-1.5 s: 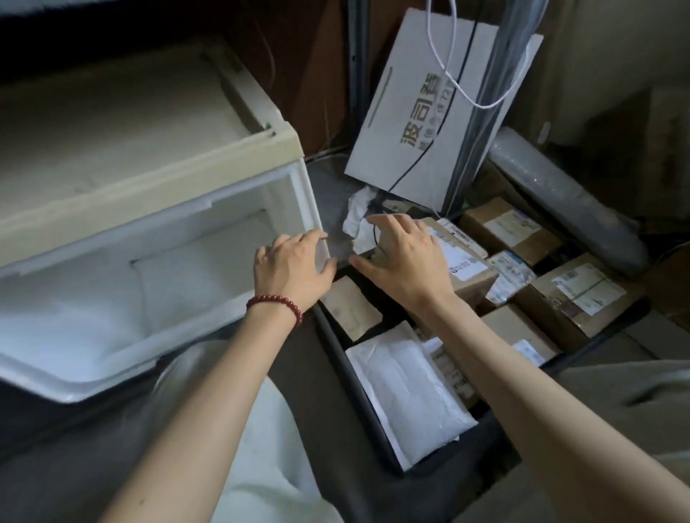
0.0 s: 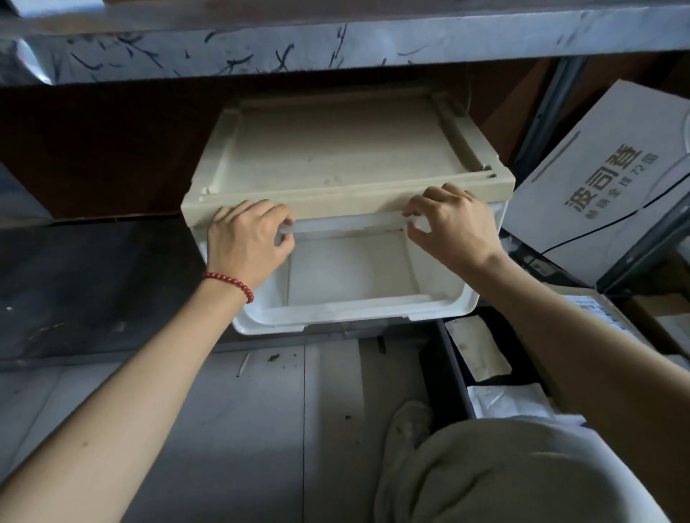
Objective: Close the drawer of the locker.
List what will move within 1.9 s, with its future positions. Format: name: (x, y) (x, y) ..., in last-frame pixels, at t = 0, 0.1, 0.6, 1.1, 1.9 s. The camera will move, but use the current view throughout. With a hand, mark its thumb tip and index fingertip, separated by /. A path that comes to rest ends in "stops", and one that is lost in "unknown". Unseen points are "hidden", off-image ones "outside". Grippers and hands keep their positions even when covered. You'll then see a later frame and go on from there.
translucent ribbed plastic drawer door: (350, 223) (351, 224) (352, 243) (362, 300) (350, 273)
left hand: (280, 233)/(284, 227) (282, 239)/(286, 228) (280, 274)/(282, 257) (298, 387)/(299, 350) (305, 372)/(305, 346)
right hand: (416, 217)/(412, 211) (417, 220)/(413, 214) (420, 263)/(415, 242) (439, 376)/(427, 332) (412, 349)/(407, 325)

